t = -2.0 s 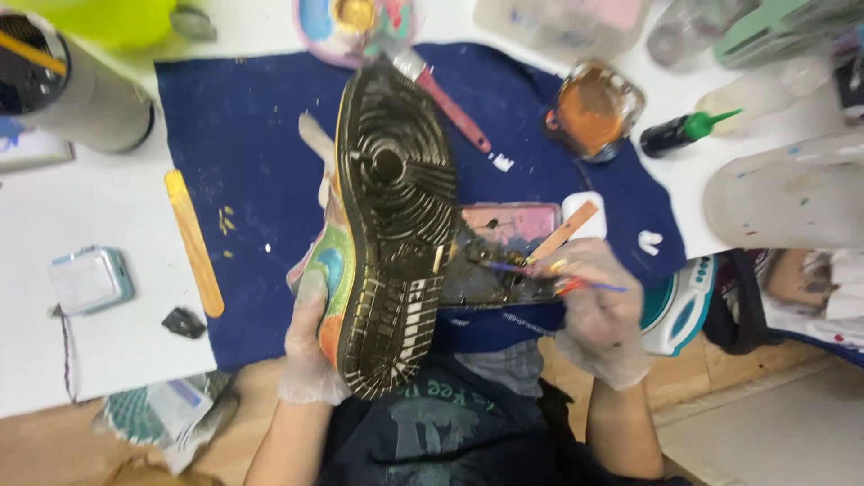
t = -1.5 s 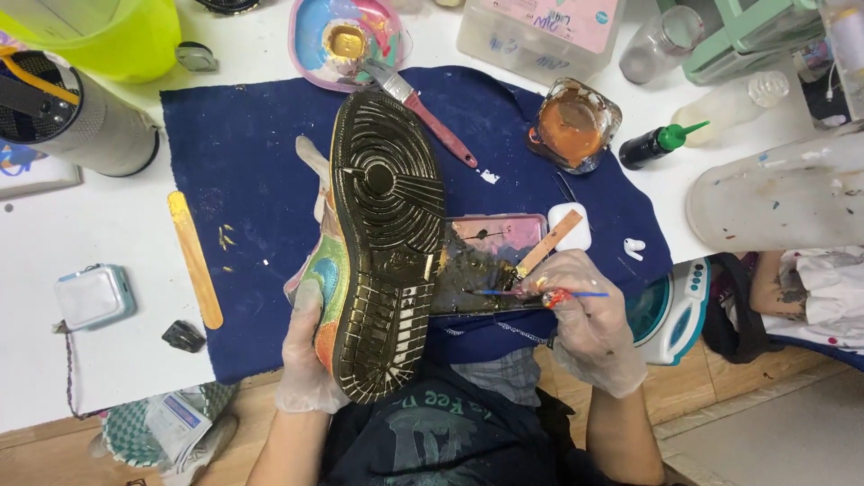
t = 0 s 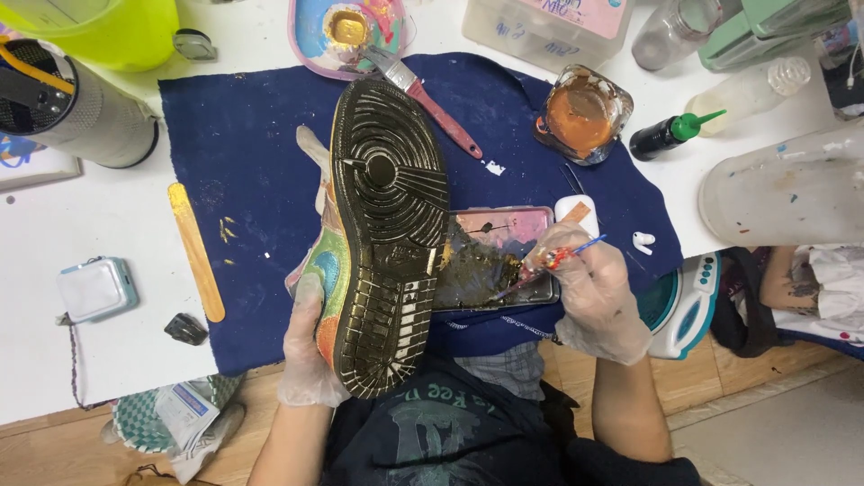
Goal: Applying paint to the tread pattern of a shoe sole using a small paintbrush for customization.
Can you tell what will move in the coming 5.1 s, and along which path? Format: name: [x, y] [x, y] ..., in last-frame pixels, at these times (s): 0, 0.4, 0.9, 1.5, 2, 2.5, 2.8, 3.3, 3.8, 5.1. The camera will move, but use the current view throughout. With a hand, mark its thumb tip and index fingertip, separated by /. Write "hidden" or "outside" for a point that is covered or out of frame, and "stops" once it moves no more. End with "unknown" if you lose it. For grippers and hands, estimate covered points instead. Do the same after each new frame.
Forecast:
small blue-handled paintbrush: [548, 266] [562, 266] [529, 272] [535, 267] [558, 267] [532, 269] [547, 269] [529, 273] [554, 270] [594, 355]
left hand: [303, 278]/[318, 184] [330, 276]/[352, 266] [337, 272]/[346, 259] [333, 273]/[345, 257] [339, 278]/[345, 263] [330, 272]/[343, 261] [338, 278]/[348, 267] [331, 269]/[346, 258] [331, 290]/[354, 254] [310, 285]/[342, 239]
right hand: [556, 253]/[536, 266] [552, 256]/[540, 269] [522, 258]/[519, 273] [527, 253]/[522, 270] [546, 254]/[538, 272] [524, 257]/[519, 269] [538, 257]/[532, 272] [519, 258]/[519, 273] [543, 259]/[536, 276] [565, 296]/[565, 316]

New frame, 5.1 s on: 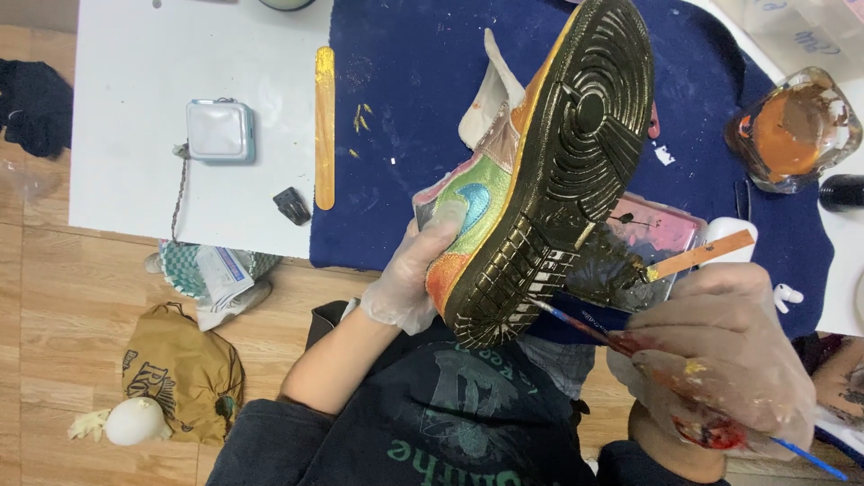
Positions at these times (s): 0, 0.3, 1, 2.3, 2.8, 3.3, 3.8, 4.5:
multicolored sneaker with dark sole: [543, 182] [542, 181] [541, 179] [541, 181] [540, 179] [550, 187] [539, 178] [461, 204]
small blue-handled paintbrush: [678, 385] [672, 387] [657, 387] [650, 405] [630, 415] [789, 391] [742, 314] [686, 317]
left hand: [460, 208]/[492, 170] [458, 213]/[495, 185] [456, 210]/[473, 173] [456, 207]/[486, 179] [457, 207]/[486, 167] [465, 210]/[516, 193] [465, 287]/[465, 215] [439, 250]/[441, 191]
right hand: [671, 315]/[661, 334] [657, 328]/[650, 329] [647, 338]/[652, 327] [623, 433]/[602, 377] [608, 455]/[593, 391] [858, 427]/[795, 383] [779, 319]/[730, 307] [693, 308]/[645, 306]

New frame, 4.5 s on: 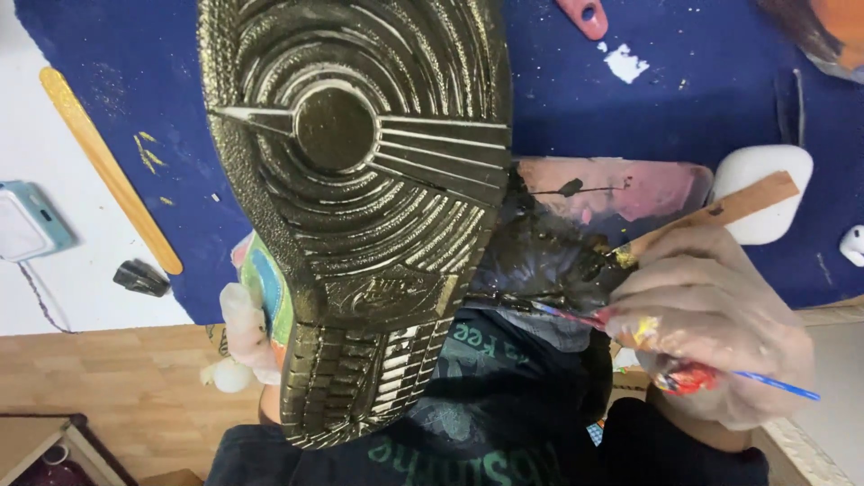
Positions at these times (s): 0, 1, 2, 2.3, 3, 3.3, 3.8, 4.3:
multicolored sneaker with dark sole: [358, 209] [391, 203] [377, 221] [376, 227] [387, 211] [376, 222] [374, 222] [380, 217]
small blue-handled paintbrush: [664, 348] [577, 340] [578, 426] [571, 430] [494, 482] [489, 466] [513, 441] [512, 443]
left hand: [350, 275]/[318, 211] [351, 322]/[315, 228] [261, 289]/[344, 231] [258, 292]/[317, 213] [282, 279]/[340, 217] [269, 289]/[343, 227] [275, 284]/[337, 227] [275, 286]/[344, 220]
right hand: [671, 342]/[612, 322] [582, 366]/[521, 312] [597, 423]/[622, 412] [592, 425]/[595, 407] outside/[517, 468] outside/[508, 463] [531, 453]/[532, 431] [531, 464]/[534, 437]

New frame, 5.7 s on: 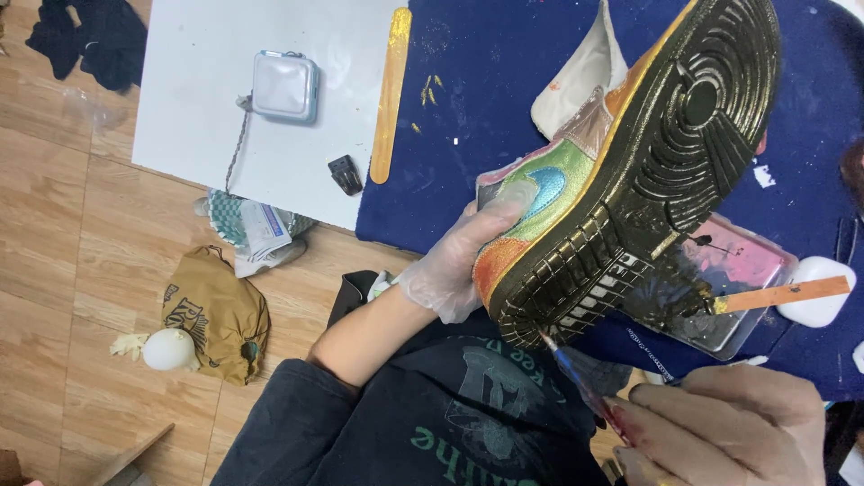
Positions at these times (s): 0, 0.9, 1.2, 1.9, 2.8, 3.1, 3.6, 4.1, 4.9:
right hand: [624, 430]/[629, 407] [609, 427]/[618, 407] [609, 438]/[616, 395] [630, 436]/[626, 401] [619, 430]/[622, 397] [613, 428]/[615, 390] [624, 423]/[623, 397] [609, 421]/[616, 390] [621, 421]/[619, 388]

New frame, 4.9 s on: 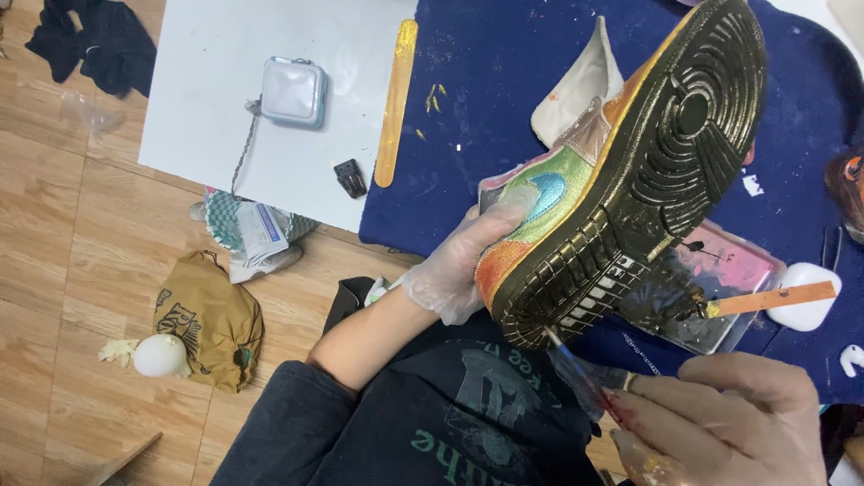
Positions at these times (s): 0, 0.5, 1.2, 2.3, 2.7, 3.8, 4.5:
multicolored sneaker with dark sole: [625, 181] [624, 181] [639, 203] [634, 182] [631, 190] [607, 192] [606, 192]
small blue-handled paintbrush: [609, 406] [668, 418] [838, 425] [806, 370] [817, 357] [827, 357] [823, 363]
left hand: [526, 199]/[560, 193] [523, 201]/[556, 183] [518, 313]/[544, 194] [536, 232]/[549, 168] [570, 196]/[583, 199] [528, 195]/[573, 198] [527, 198]/[574, 199]
right hand: [619, 420]/[617, 387] [683, 452]/[689, 437] [861, 450]/[820, 416] [826, 365]/[780, 350] [847, 361]/[775, 339] [860, 354]/[780, 348] [845, 351]/[779, 352]

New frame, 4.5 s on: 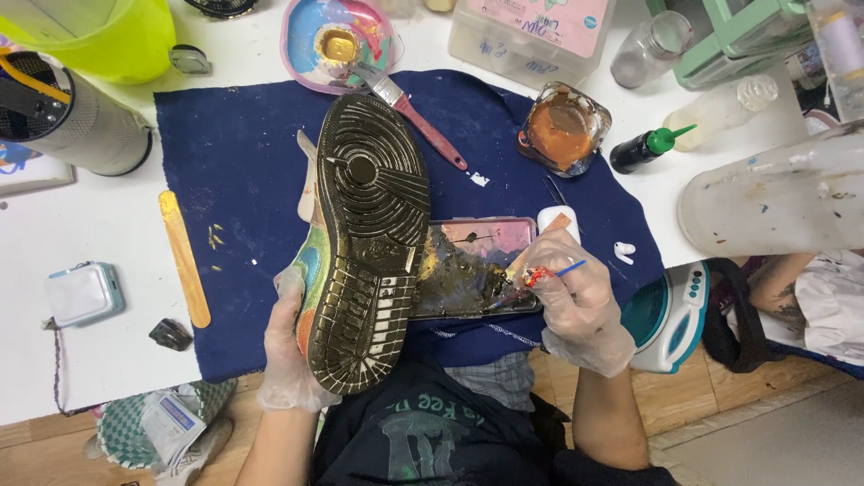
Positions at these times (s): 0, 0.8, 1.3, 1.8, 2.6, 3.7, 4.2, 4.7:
small blue-handled paintbrush: [539, 282] [523, 287] [512, 287] [514, 289] [505, 291] [503, 294] [521, 291] [560, 346]
left hand: [297, 280]/[349, 259] [296, 280]/[352, 260] [298, 281]/[347, 260] [294, 279]/[347, 259] [295, 277]/[348, 259] [301, 281]/[350, 262] [312, 266]/[344, 256] [302, 277]/[340, 254]
right hand: [535, 269]/[522, 289] [522, 277]/[511, 282] [508, 277]/[512, 286] [509, 283]/[500, 284] [500, 283]/[494, 286] [500, 288]/[490, 289] [514, 282]/[508, 292] [614, 370]/[581, 351]

